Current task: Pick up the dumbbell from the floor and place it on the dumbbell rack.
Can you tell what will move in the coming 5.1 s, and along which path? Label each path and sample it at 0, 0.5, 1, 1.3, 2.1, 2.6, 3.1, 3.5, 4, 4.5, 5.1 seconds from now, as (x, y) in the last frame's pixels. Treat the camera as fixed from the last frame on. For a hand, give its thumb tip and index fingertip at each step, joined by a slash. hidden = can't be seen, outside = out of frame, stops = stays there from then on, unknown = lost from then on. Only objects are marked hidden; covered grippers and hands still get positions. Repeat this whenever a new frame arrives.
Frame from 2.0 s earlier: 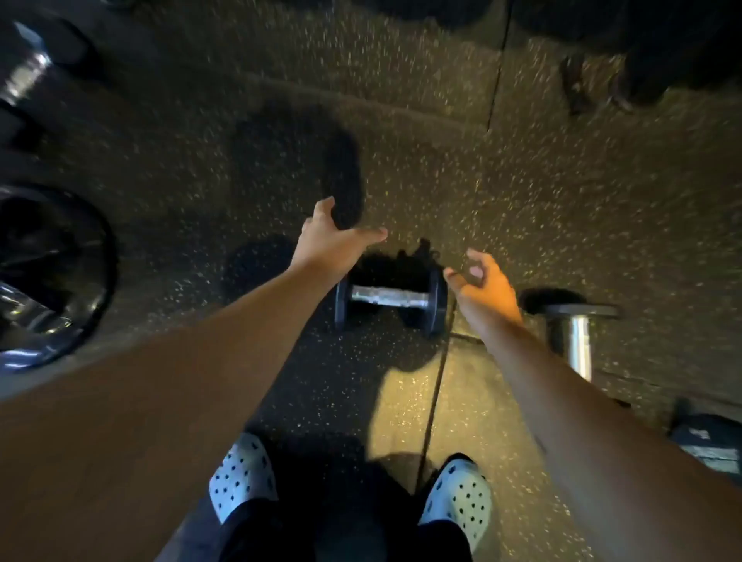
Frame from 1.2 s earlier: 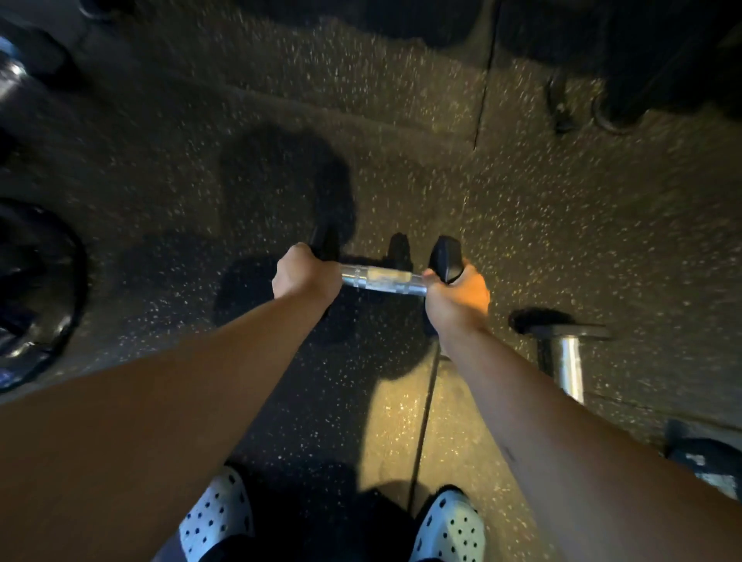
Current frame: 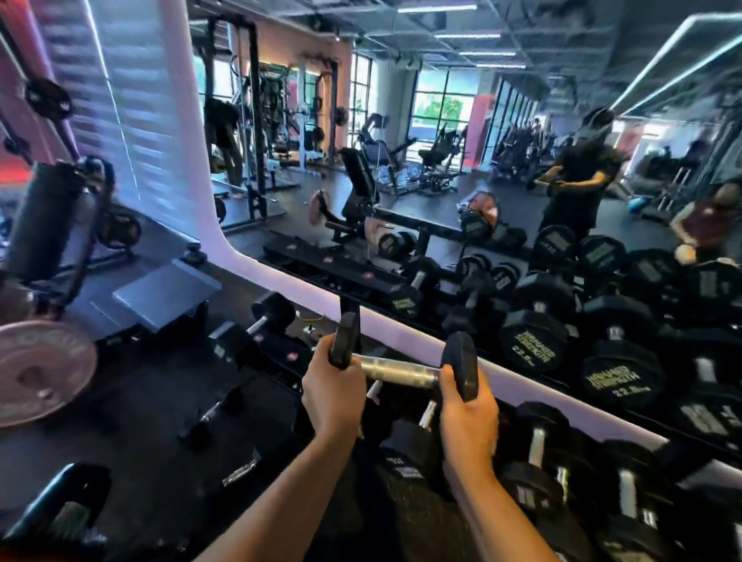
small black dumbbell with chrome handle: (400, 372) (359, 280) (339, 223) (324, 220) (292, 235) stops
left hand: (350, 359)/(350, 342) (327, 275)/(327, 261) (316, 219)/(312, 216) (303, 216)/(300, 214) (280, 236)/(275, 240) (283, 237)/(274, 240) (283, 232)/(268, 239) (310, 205)/(300, 204) (418, 225)/(422, 225) (553, 338)/(564, 341) outside
right hand: (446, 366)/(461, 350) (387, 272)/(391, 262) (357, 219)/(360, 215) (338, 212)/(340, 209) (300, 226)/(299, 223) (299, 229)/(299, 227) (298, 224)/(298, 223) (332, 209)/(328, 211) (443, 230)/(445, 230) (580, 386)/(583, 380) outside

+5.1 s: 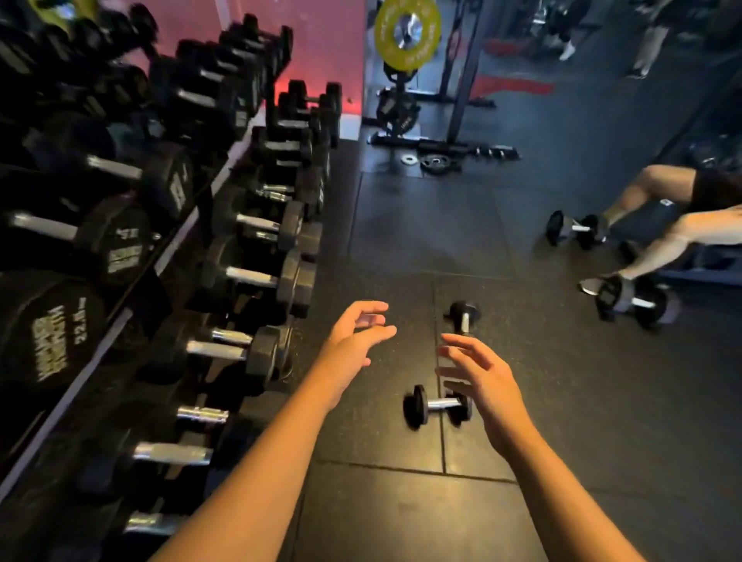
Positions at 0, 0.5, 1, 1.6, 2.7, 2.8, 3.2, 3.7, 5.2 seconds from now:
small black dumbbell with chrome handle: (442, 404) (442, 404) (442, 404) (448, 398) (259, 281) (155, 338) hidden hidden hidden
left hand: (396, 327)/(395, 308) (464, 322)/(450, 309) (440, 379)/(423, 368) (427, 394)/(422, 392) (178, 319)/(144, 319) (29, 418)/outside unknown
right hand: (454, 350)/(444, 339) (501, 349)/(497, 343) (461, 384)/(467, 377) (461, 387)/(464, 385) (287, 229)/(289, 188) (179, 275)/(183, 230) unknown

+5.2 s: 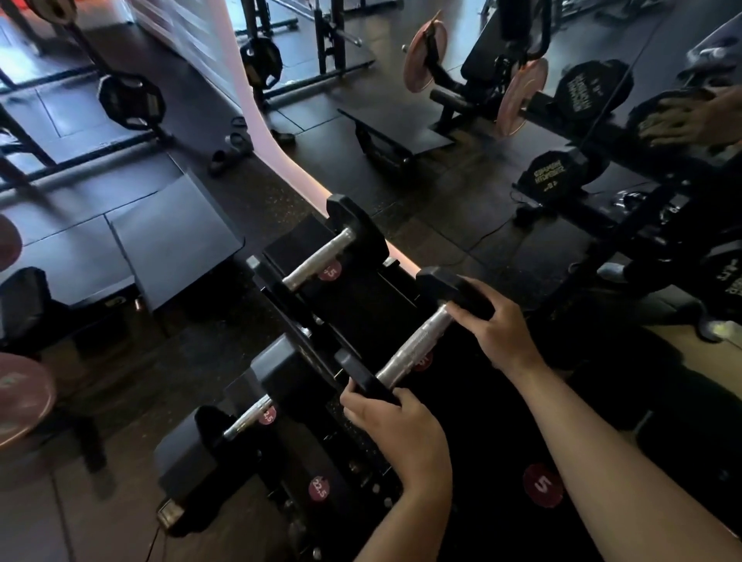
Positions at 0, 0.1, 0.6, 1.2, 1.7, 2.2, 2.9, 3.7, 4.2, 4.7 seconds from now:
left hand: (397, 390)/(364, 375) (399, 392)/(366, 379) (414, 379)/(344, 363) outside/(733, 353) unknown
right hand: (448, 308)/(444, 290) (452, 311)/(447, 298) (460, 317)/(464, 293) outside unknown

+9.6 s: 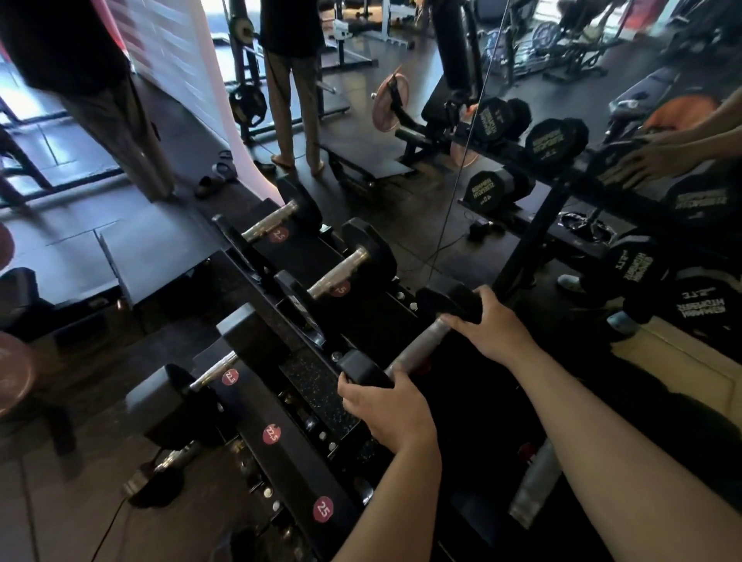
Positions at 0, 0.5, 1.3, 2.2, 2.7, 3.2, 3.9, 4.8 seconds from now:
left hand: (401, 358)/(348, 368) (408, 368)/(343, 369) (388, 332)/(324, 345) (248, 207)/(199, 237) (240, 219)/(219, 222) (238, 222)/(219, 222) (285, 235)/(247, 261) (301, 267)/(276, 284)
right hand: (442, 315)/(465, 304) (445, 323)/(475, 287) (434, 273)/(456, 259) (317, 162)/(329, 157) (278, 183)/(290, 190) (277, 186)/(284, 193) (322, 192)/(333, 194) (333, 215)/(341, 230)

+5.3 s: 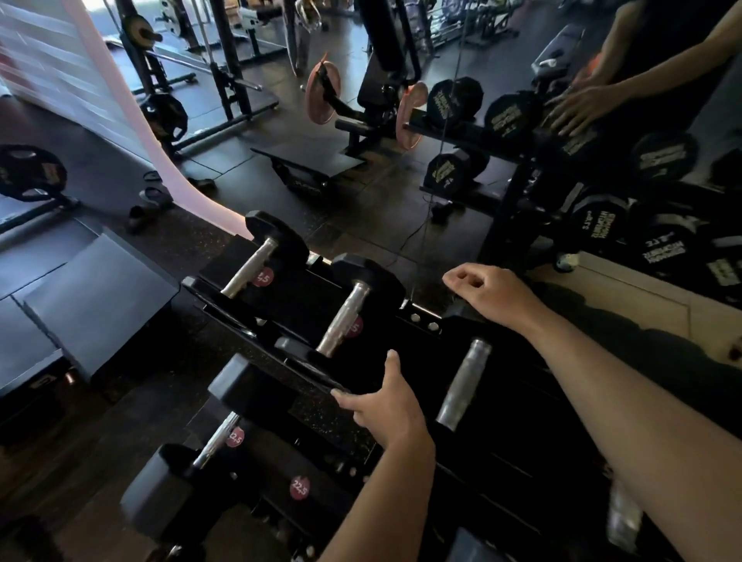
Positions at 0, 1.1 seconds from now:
left hand: (393, 352)/(338, 388) (416, 396)/(407, 403)
right hand: (445, 276)/(444, 285) (455, 299)/(454, 304)

